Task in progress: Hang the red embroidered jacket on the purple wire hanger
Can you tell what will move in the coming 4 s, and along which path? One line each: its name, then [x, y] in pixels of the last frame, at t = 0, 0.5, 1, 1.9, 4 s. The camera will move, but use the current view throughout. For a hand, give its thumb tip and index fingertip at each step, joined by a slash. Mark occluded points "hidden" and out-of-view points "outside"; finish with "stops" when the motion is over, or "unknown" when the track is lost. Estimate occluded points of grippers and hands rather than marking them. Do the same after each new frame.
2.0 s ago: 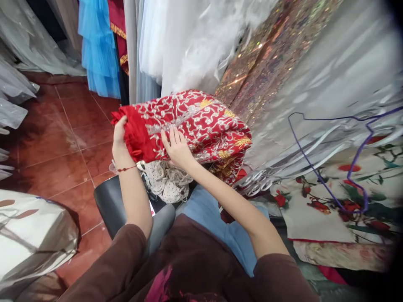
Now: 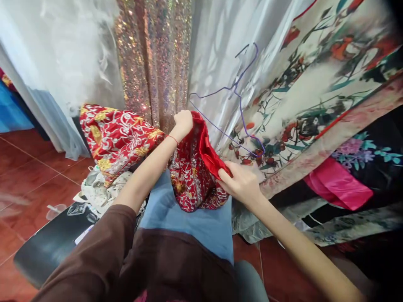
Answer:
red embroidered skirt: [196, 168] [218, 168] [225, 164] [219, 160] [211, 151]
left hand: [187, 118]/[188, 118] [205, 129]/[207, 118] [211, 132]/[202, 133] [213, 134]/[205, 134] unknown
right hand: [220, 174]/[217, 173] [257, 175]/[251, 173] [281, 158]/[274, 160] [247, 124]/[243, 120] [248, 127]/[245, 124]

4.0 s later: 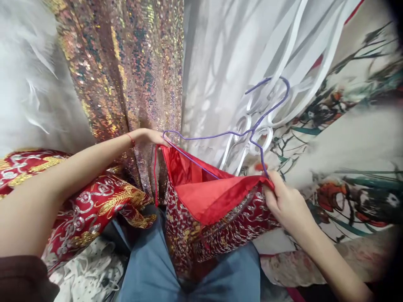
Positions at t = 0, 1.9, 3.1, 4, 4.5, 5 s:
red embroidered skirt: [211, 214] [204, 213] [212, 198] [214, 193] [217, 194] [213, 195]
purple wire hanger: [242, 144] [242, 143] [251, 143] [250, 141] [237, 140] [230, 143]
right hand: [265, 185]/[259, 176] [261, 193]/[267, 181] [248, 185]/[232, 181] [205, 148]/[198, 145] unknown

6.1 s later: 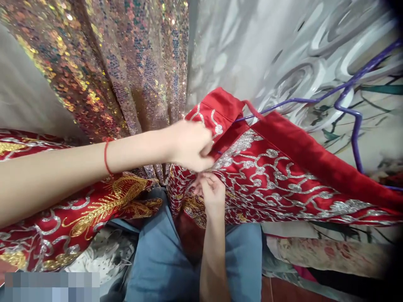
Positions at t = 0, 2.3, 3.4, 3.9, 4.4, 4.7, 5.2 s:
red embroidered skirt: [264, 176] [275, 179] [261, 185] [250, 176] [230, 182] [228, 181] [238, 186]
purple wire hanger: [331, 101] [331, 101] [331, 101] [331, 101] [311, 93] stops
left hand: [202, 161]/[191, 162] [212, 181]/[202, 183] [215, 105]/[214, 104] [197, 92]/[197, 90] [203, 107]/[194, 113] [213, 58]/[212, 69] [168, 196]/[180, 195]
right hand: [199, 173]/[199, 176] [232, 144]/[223, 146] unknown

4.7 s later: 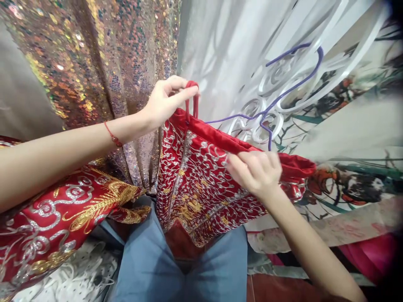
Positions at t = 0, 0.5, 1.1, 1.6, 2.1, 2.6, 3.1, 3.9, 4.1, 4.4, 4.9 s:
red embroidered skirt: [211, 180] [218, 183] [224, 185] [226, 183] [227, 184] [222, 182] [230, 186] [227, 181] [226, 183] [235, 183] [221, 189]
left hand: [198, 90]/[198, 96] [164, 194]/[172, 195] [197, 131]/[186, 138] [191, 132]/[188, 137] [193, 128]/[191, 132] [189, 124]/[188, 123] [188, 124]/[186, 127] [188, 117]/[187, 118] [193, 118]/[191, 121] [190, 122]/[192, 120] [181, 119]/[180, 125]
right hand: [224, 159]/[225, 155] [197, 128]/[193, 125] [185, 134]/[187, 138] [192, 138]/[190, 144] [185, 139]/[188, 141] [204, 88]/[202, 87] [193, 132]/[190, 123] [188, 131]/[187, 130] [189, 131]/[188, 132] [200, 141]/[204, 131] [180, 168]/[186, 171]

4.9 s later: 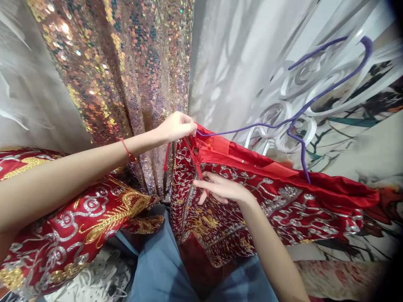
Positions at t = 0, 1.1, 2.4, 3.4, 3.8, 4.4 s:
red embroidered skirt: [239, 206] [231, 194] [234, 199] [237, 205] [224, 193] [235, 194]
left hand: [193, 129]/[193, 135] [199, 130]/[197, 137] [205, 140]/[205, 141] [187, 124]/[187, 123] [193, 131]/[200, 122] [189, 134]/[196, 132]
right hand: [193, 180]/[199, 182] [219, 134]/[216, 143] [209, 140]/[206, 136] [225, 154]/[222, 149] [268, 190]/[277, 175] [311, 205]/[318, 197]

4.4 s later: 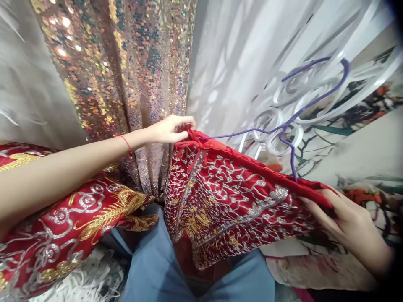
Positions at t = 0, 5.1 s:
red embroidered skirt: [230, 193] [233, 218]
red jacket with gold embroidery: [66, 218] [236, 152]
left hand: [187, 134]/[194, 133] [212, 149]/[207, 145]
right hand: [297, 203]/[303, 197] [260, 171]/[256, 172]

